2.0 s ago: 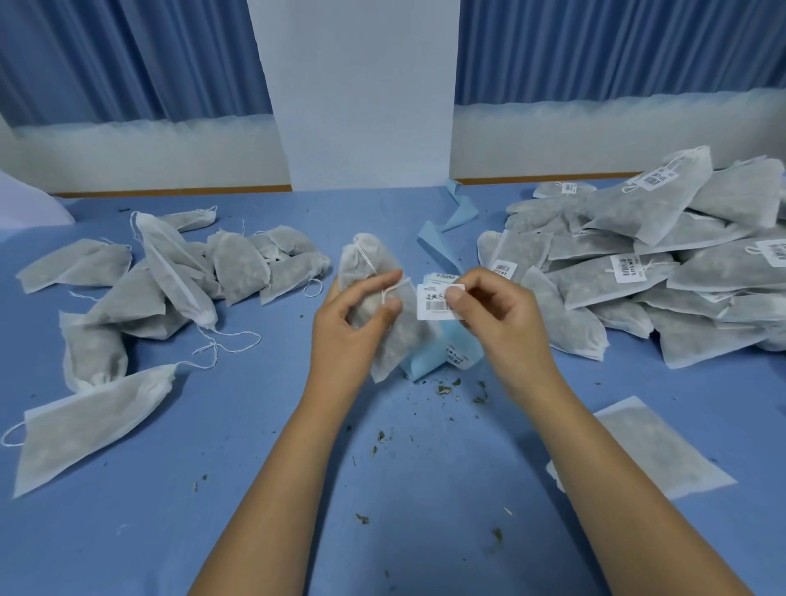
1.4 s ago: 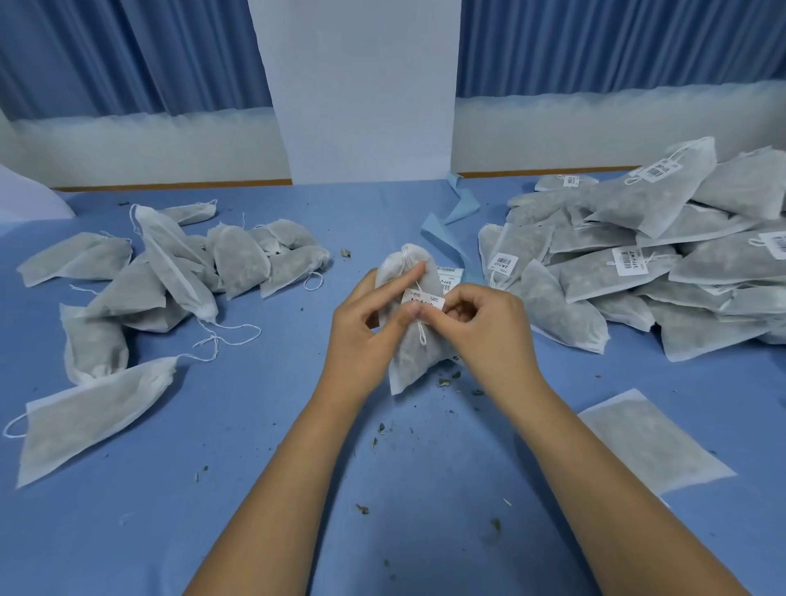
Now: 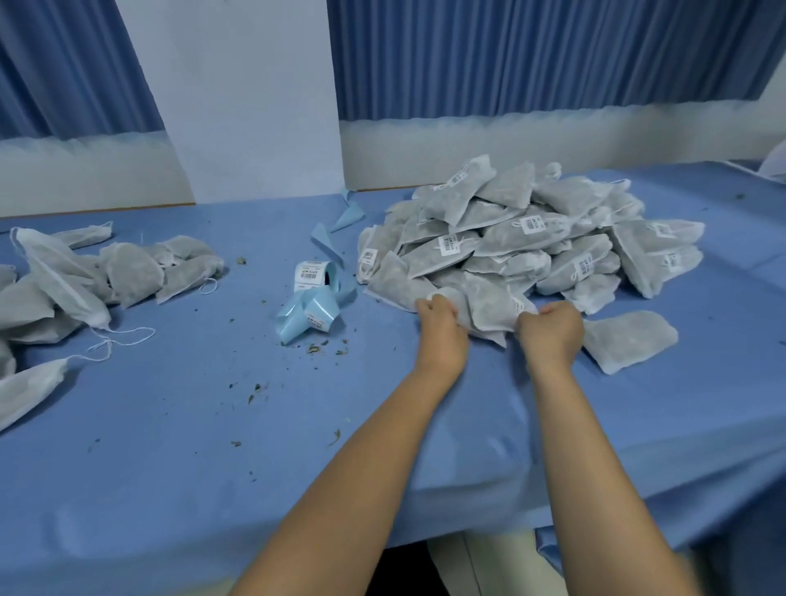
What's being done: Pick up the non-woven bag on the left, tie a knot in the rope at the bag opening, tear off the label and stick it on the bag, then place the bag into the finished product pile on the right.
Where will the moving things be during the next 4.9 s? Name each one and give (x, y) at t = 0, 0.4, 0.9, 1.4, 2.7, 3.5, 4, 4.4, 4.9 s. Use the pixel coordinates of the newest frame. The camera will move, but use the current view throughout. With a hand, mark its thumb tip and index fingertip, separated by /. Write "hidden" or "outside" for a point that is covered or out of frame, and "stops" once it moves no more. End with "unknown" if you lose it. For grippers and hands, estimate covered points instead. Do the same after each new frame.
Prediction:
white non-woven drawstring bag: (495, 305) (525, 301) stops
white barcode label: (521, 304) (542, 300) (542, 300) hidden hidden hidden hidden hidden hidden
flat white non-woven bag: (467, 318) (479, 317) (492, 315) stops
white non-woven drawstring bag: (69, 290) (69, 290) (69, 290) (67, 289) (235, 297) (220, 307) (210, 329) (230, 318) (221, 324)
left hand: (450, 332)/(452, 315) (436, 302)/(447, 294) (199, 325)/(205, 308) (110, 319)/(124, 315) (256, 300)/(257, 292) (248, 298)/(246, 291) (234, 286)/(242, 282) (276, 313)/(276, 315) (247, 291)/(250, 296)
right hand: (530, 320)/(536, 315) (476, 303)/(474, 307) (243, 341)/(241, 347) (229, 336)/(234, 343) (267, 303)/(255, 304) (288, 282)/(283, 287) (265, 304)/(264, 308) (271, 289)/(272, 295) (260, 302)/(261, 315)

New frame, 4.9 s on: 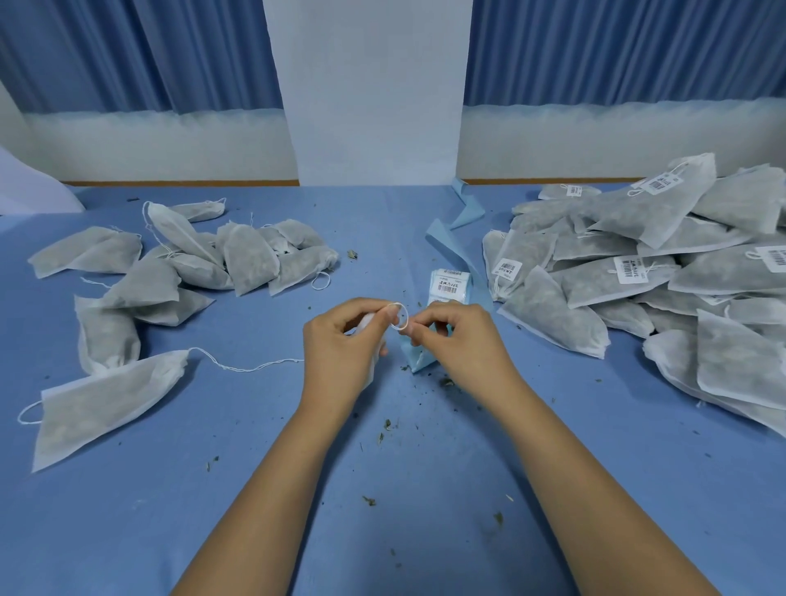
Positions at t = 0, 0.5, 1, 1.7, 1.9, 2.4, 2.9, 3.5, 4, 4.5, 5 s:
white non-woven drawstring bag: (368, 350) (371, 364) (370, 375) (358, 339) (350, 335) (363, 326) (371, 294) (427, 300) (423, 308) (382, 317) (407, 313)
white barcode label: hidden hidden hidden hidden hidden hidden (455, 326) (451, 302) (441, 320) (389, 274) (440, 296)
label roll with blue backing strip: (445, 296) (445, 296) (445, 296) (445, 296) (445, 296) (445, 296) (446, 309) (454, 277) (457, 281) (450, 287) (458, 293)
left hand: (391, 306)/(400, 315) (395, 313)/(405, 317) (403, 316)/(416, 316) (359, 294)/(381, 304) (337, 280)/(371, 283) (385, 308)/(343, 251) (363, 308)/(387, 307) (443, 321)/(446, 300) (433, 317)/(433, 315) (369, 275)/(375, 273) (427, 303)/(421, 277)
right hand: (403, 320)/(404, 337) (405, 316)/(410, 322) (423, 306)/(420, 316) (408, 296)/(406, 308) (374, 340)/(374, 344) (380, 345)/(381, 347) (455, 335)/(468, 343) (449, 320)/(451, 306) (444, 326)/(444, 314) (475, 289)/(478, 291) (448, 304)/(443, 317)

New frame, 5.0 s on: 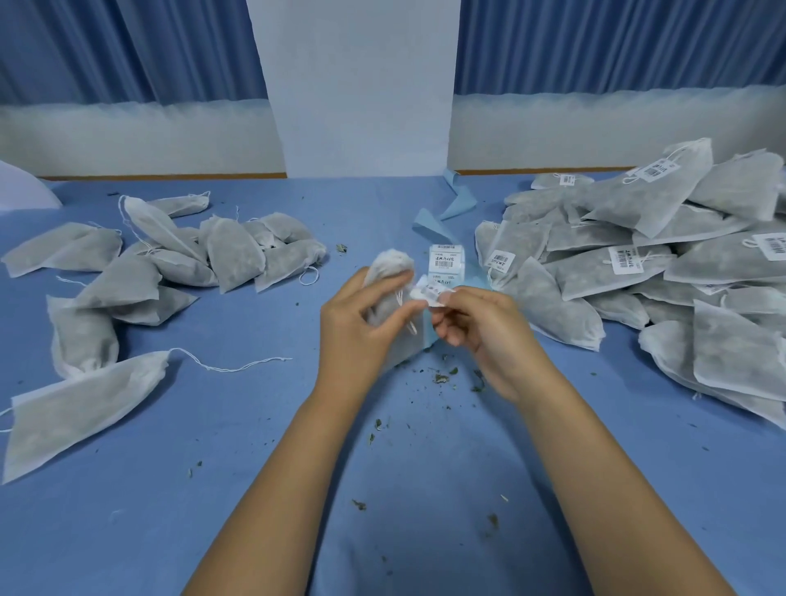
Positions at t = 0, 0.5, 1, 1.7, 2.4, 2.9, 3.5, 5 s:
white non-woven drawstring bag: (395, 310) (380, 310) (380, 314) (401, 316) (516, 323) (698, 362) outside hidden
white barcode label: (430, 291) (428, 296) (456, 276) (414, 308) (524, 305) (708, 336) outside hidden
white non-woven drawstring bag: (77, 409) (77, 409) (77, 409) (77, 409) (77, 409) (77, 409) (77, 409) (353, 322)
left hand: (417, 298)/(410, 271) (378, 275)/(377, 255) (382, 294)/(382, 255) (418, 310)/(421, 264) (493, 278)/(501, 246) (676, 323)/(630, 297) (721, 336)/(729, 328) (386, 304)/(391, 310)
right hand: (440, 299)/(434, 312) (433, 290)/(439, 315) (464, 274)/(468, 297) (406, 307)/(429, 331) (499, 312)/(501, 315) (702, 355)/(683, 368) (722, 345)/(715, 335) (395, 312)/(391, 313)

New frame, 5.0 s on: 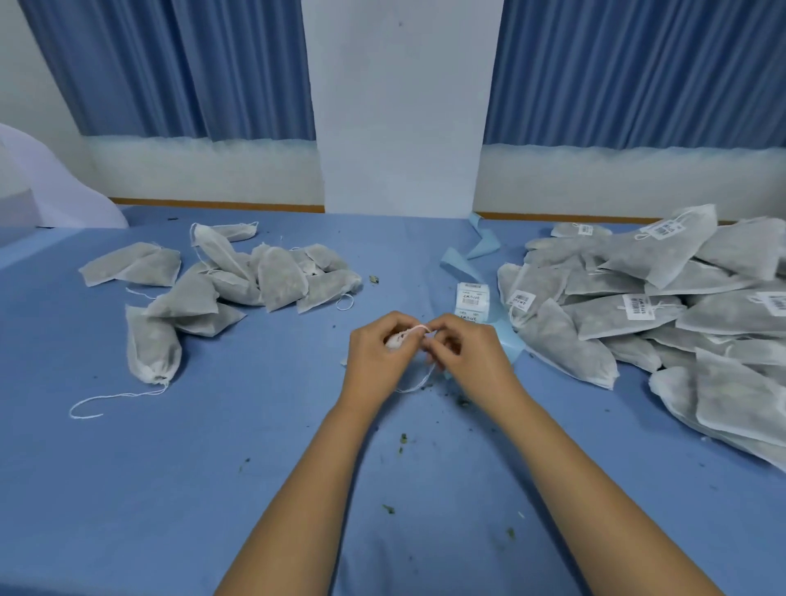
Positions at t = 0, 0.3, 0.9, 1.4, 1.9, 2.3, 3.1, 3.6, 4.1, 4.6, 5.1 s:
white non-woven drawstring bag: (393, 344) (400, 345) (402, 371) (409, 372) (407, 371) (409, 375) (406, 379) (407, 374) (405, 344) (413, 323) (457, 322)
white barcode label: hidden hidden hidden hidden hidden hidden hidden hidden hidden (493, 369) (477, 343)
label roll with blue backing strip: (476, 310) (476, 310) (476, 310) (476, 310) (476, 310) (476, 310) (476, 310) (476, 310) (476, 310) (475, 336) (478, 313)
left hand: (419, 331)/(423, 337) (426, 334)/(423, 346) (412, 337)/(422, 328) (427, 334)/(427, 339) (419, 334)/(426, 339) (417, 334)/(428, 345) (415, 330)/(423, 337) (390, 335)/(382, 355) (385, 314)/(383, 316) (403, 330)/(420, 337) (467, 330)/(461, 319)
right hand: (426, 339)/(423, 340) (453, 321)/(448, 327) (432, 342)/(426, 349) (440, 332)/(434, 339) (425, 337)/(427, 342) (429, 332)/(438, 329) (474, 316)/(469, 318) (458, 317)/(454, 322) (411, 361)/(411, 362) (499, 398)/(514, 389) (484, 331)/(482, 338)

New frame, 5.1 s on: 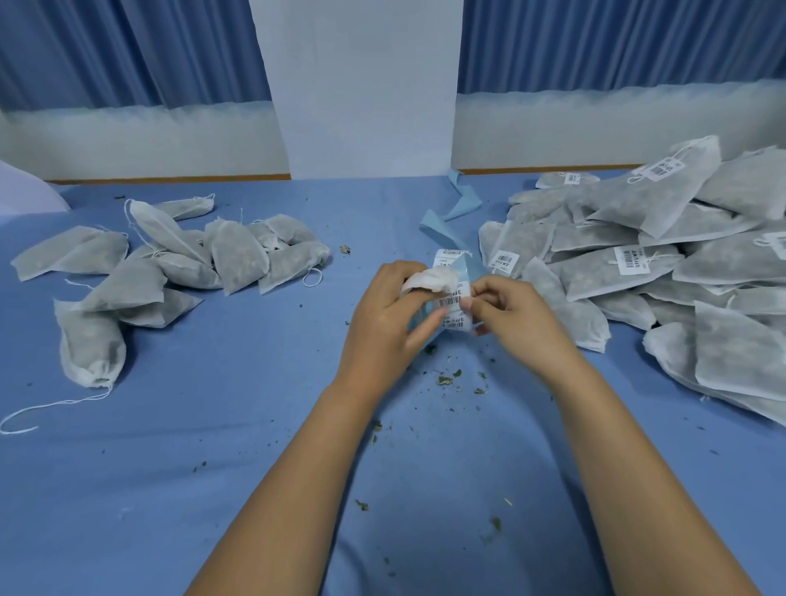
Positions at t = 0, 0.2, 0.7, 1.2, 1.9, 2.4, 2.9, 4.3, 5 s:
white non-woven drawstring bag: (425, 295) (429, 297) (415, 309) (336, 301) (390, 303) (385, 300) (408, 315) (532, 342) outside
white barcode label: (456, 313) (443, 316) (436, 331) (341, 259) (429, 302) (457, 276) (419, 322) (532, 322) outside
left hand: (442, 300)/(435, 289) (447, 314)/(438, 290) (435, 317)/(436, 314) (320, 261)/(328, 263) (429, 305)/(409, 267) (391, 297)/(399, 272) (420, 327)/(437, 287) (535, 300)/(569, 278) (716, 327)/(722, 299)
right hand: (462, 300)/(460, 308) (451, 309)/(454, 302) (443, 327)/(437, 317) (500, 284)/(510, 291) (434, 304)/(423, 321) (463, 278)/(471, 309) (421, 318)/(441, 337) (554, 343)/(551, 333) (721, 353)/(721, 348)

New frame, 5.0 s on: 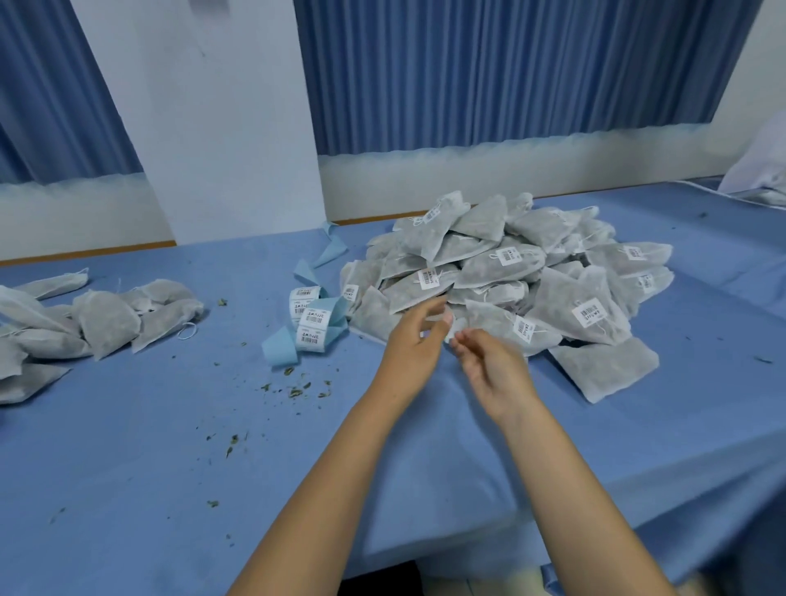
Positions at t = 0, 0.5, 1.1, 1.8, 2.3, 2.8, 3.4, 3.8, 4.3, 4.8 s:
white non-woven drawstring bag: (107, 322) (107, 322) (89, 317) (173, 307) (228, 348) (235, 351) (248, 344) (217, 359) (218, 366) (231, 371)
left hand: (445, 314)/(450, 296) (316, 345)/(340, 343) (137, 348)/(137, 319) (157, 311)/(132, 327) (209, 328)/(210, 339) (212, 320)/(215, 340) (285, 339)/(275, 333) (256, 333)/(254, 339) (268, 347)/(266, 354) (262, 342)/(267, 331)
right hand: (461, 332)/(457, 328) (301, 356)/(288, 343) (187, 379)/(176, 381) (205, 334)/(203, 284) (279, 349)/(267, 353) (284, 336)/(281, 342) (282, 327)/(280, 316) (314, 308)/(307, 296) (290, 333)/(286, 334) (268, 345)/(266, 350)

